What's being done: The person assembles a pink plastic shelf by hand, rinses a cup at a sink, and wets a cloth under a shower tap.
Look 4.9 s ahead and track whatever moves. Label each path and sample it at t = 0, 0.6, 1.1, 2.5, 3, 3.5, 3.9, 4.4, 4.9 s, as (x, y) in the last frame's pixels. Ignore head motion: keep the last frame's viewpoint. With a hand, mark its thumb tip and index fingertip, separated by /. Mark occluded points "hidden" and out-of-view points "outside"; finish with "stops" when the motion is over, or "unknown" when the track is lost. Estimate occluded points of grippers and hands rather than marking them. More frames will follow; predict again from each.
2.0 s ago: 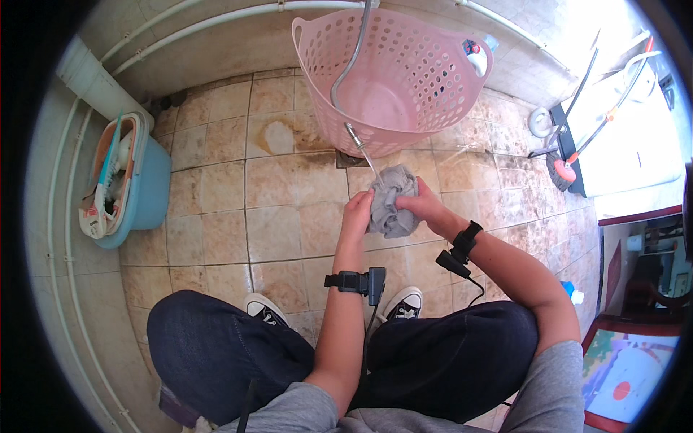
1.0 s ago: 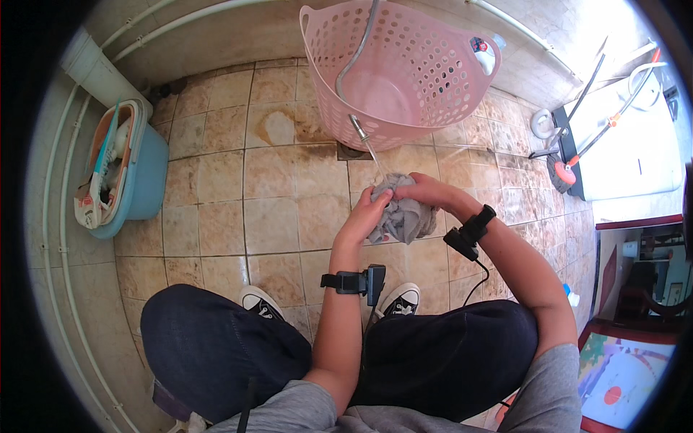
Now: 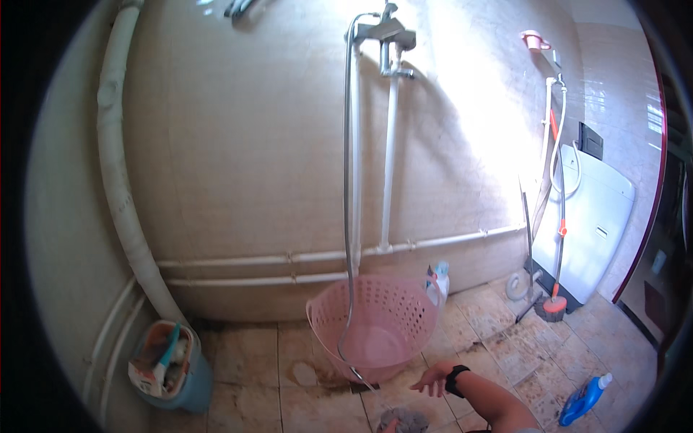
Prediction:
grey cloth: (403, 420) (340, 416) (334, 409) (365, 408) (379, 396) (384, 394) (393, 388) (375, 395) (369, 397)
left hand: (405, 417)/(401, 425) (341, 403)/(337, 405) (334, 401)/(326, 406) (367, 406)/(349, 410) (367, 386)/(369, 382) (366, 379)/(367, 380) (375, 375)/(364, 381) (362, 377)/(365, 378) (352, 380)/(355, 378)
right hand: (410, 386)/(421, 389) (403, 70)/(405, 84) (378, 32)/(375, 31) (381, 401)/(393, 403) (366, 379)/(366, 385) (373, 377)/(374, 376) (382, 372)/(386, 367) (372, 380)/(369, 380) (361, 390)/(358, 381)

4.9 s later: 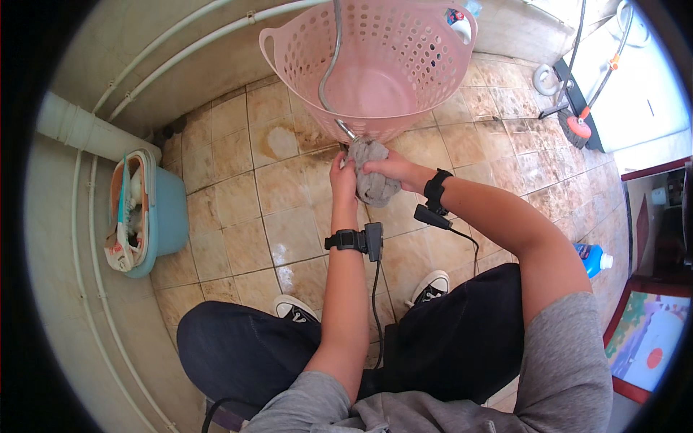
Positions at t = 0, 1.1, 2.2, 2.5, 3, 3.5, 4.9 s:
grey cloth: (372, 173) (358, 166) (374, 181) (365, 190) (364, 170) (366, 167) (374, 187)
left hand: (350, 148)/(354, 145) (330, 154)/(349, 143) (361, 201)/(363, 141) (360, 201)/(367, 171) (357, 191)/(365, 175) (364, 186)/(370, 163) (377, 159)/(383, 159)
right hand: (362, 163)/(358, 149) (362, 178)/(367, 138) (380, 182)/(366, 182) (372, 213)/(361, 197) (367, 181)/(369, 154) (387, 182)/(376, 136) (384, 160)/(376, 163)

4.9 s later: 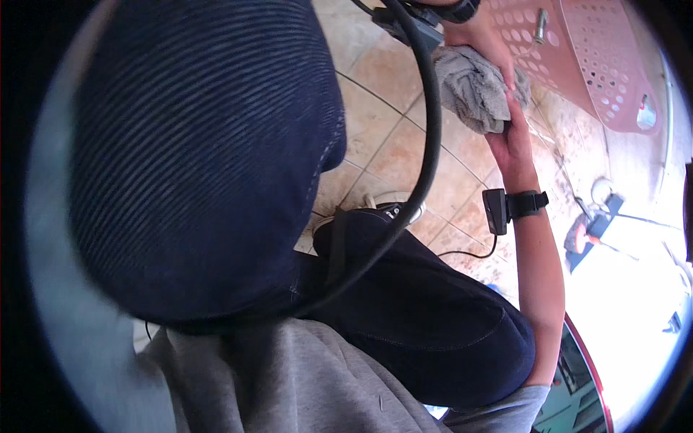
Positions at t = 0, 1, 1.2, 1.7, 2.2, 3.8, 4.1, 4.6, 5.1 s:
grey cloth: (476, 87) (486, 87) (476, 89) (477, 79) (447, 68) (488, 82) (480, 81) (475, 75) (500, 102)
left hand: (520, 80)/(513, 82) (521, 56)/(520, 73) (509, 53)/(506, 63) (514, 43)/(505, 67) (480, 32)/(478, 50) (496, 46)/(493, 59) (508, 58)/(508, 64) (503, 83)/(492, 70) (531, 101)/(524, 91)
right hand: (514, 84)/(495, 73) (501, 93)/(505, 66) (495, 97)/(486, 70) (505, 76)/(495, 60) (495, 46)/(477, 43) (522, 74)/(485, 58) (523, 70)/(485, 54) (501, 70)/(479, 57) (530, 96)/(503, 77)

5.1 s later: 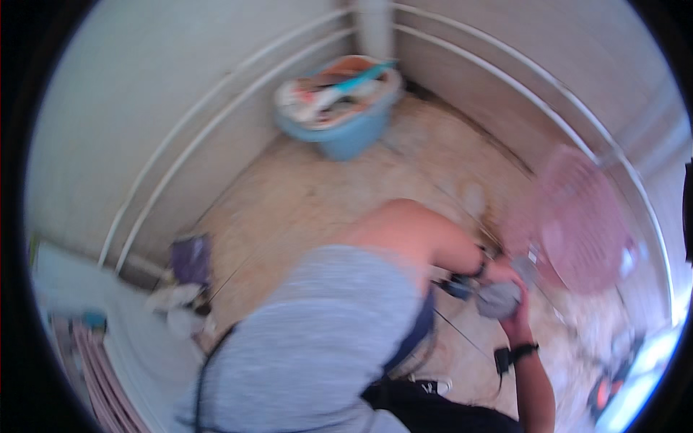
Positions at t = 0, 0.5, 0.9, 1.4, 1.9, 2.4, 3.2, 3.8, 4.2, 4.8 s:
grey cloth: (502, 293) (484, 277) (480, 279) (482, 280) (488, 288) (479, 281) (482, 270) (487, 282) (485, 273) (484, 271)
left hand: (524, 286)/(521, 279) (500, 248)/(498, 259) (505, 251)/(489, 259) (497, 248)/(493, 248) (524, 275)/(519, 260) (519, 261)/(511, 257) (467, 284)/(500, 245) (501, 275)/(495, 257) (503, 252)/(500, 243) (494, 241)/(497, 249)
right hand: (524, 282)/(505, 273) (511, 261)/(497, 253) (512, 252)/(496, 248) (507, 258)/(501, 260) (524, 265)/(510, 255) (517, 261)/(501, 256) (508, 243)/(488, 241) (491, 285)/(493, 264) (504, 269)/(499, 259) (503, 268)/(491, 258)

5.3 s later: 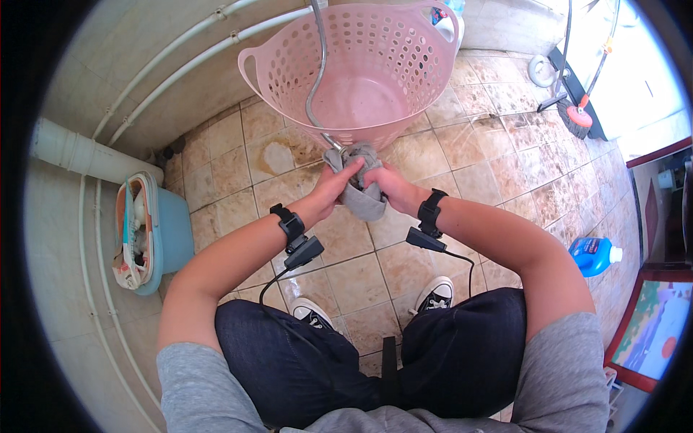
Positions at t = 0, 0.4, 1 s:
left hand: (363, 156)/(358, 153) (348, 152)/(351, 163) (355, 161)/(354, 170)
right hand: (363, 177)/(355, 164) (350, 149)/(343, 157) (361, 158)/(361, 168)

